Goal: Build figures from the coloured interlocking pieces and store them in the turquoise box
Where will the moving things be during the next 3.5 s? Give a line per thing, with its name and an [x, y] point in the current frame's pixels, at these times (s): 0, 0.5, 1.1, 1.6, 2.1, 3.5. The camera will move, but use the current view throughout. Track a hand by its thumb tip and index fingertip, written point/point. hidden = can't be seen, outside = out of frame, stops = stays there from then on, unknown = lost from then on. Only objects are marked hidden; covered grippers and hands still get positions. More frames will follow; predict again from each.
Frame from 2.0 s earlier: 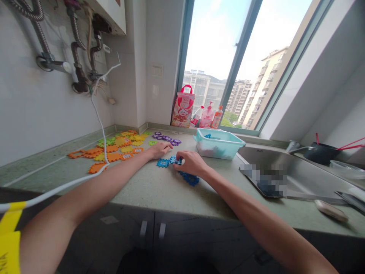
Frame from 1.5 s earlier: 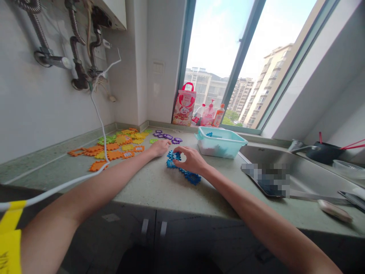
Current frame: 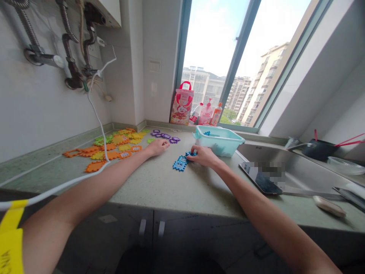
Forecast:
stack of blue interlocking pieces: [188, 157] [187, 156] [186, 145] [187, 155] [177, 148] [208, 133]
left hand: [169, 145]/[168, 147] [176, 154]/[174, 150] [172, 152]/[176, 154] [173, 152]/[175, 152] [170, 144]/[174, 147] [174, 145]/[173, 148]
right hand: [187, 157]/[191, 156] [186, 159]/[188, 156] [185, 152]/[184, 145] [188, 160]/[185, 155] [176, 155]/[175, 149] [221, 129]/[222, 123]

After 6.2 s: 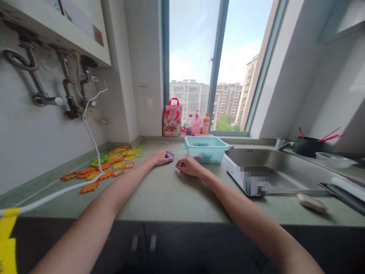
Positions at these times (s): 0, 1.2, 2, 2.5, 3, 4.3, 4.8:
stack of purple interlocking pieces: [169, 155] [170, 171] [168, 171] [166, 171] [167, 172] [171, 168] [171, 168]
left hand: [174, 160]/[171, 154] [171, 163]/[177, 163] [161, 169]/[163, 165] [158, 173]/[161, 167] [157, 175]/[159, 169] [168, 177]/[168, 170] [168, 177]/[168, 169]
right hand: [178, 168]/[176, 169] [177, 169]/[173, 160] [179, 175]/[177, 170] [176, 172]/[172, 167] [176, 173]/[172, 168] [181, 165]/[178, 159] [180, 166]/[177, 161]

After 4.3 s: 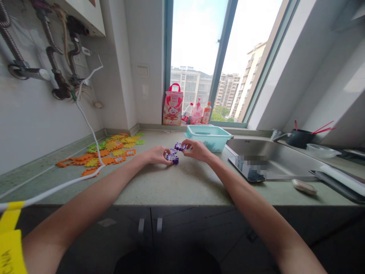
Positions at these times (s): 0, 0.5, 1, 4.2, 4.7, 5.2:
right hand: [184, 152]/[182, 147] [184, 153]/[181, 148] [182, 156]/[178, 151] [175, 164]/[174, 154] stops

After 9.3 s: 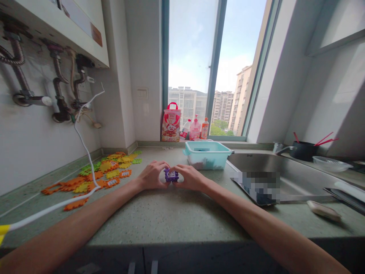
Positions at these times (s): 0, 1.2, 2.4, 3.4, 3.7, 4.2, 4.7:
left hand: [167, 183]/[170, 172] [169, 174]/[170, 169] [170, 179]/[168, 175] [172, 179]/[166, 177] [174, 184]/[167, 179] [173, 187]/[169, 183] [165, 181]/[167, 178]
right hand: [175, 184]/[169, 173] [172, 177]/[171, 169] [174, 178]/[171, 172] [169, 178]/[171, 166] [171, 179]/[171, 166] [172, 181]/[168, 169] [175, 181]/[171, 174]

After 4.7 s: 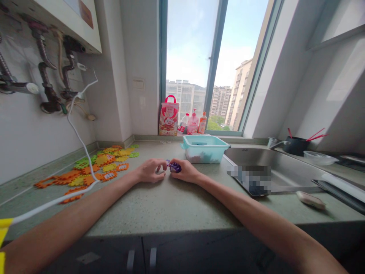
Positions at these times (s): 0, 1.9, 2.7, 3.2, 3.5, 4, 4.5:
right hand: [173, 174]/[169, 168] [178, 173]/[173, 174] [179, 172]/[173, 174] [177, 165]/[183, 170] [182, 167]/[177, 165] [175, 174]/[171, 168] [175, 176]/[171, 165]

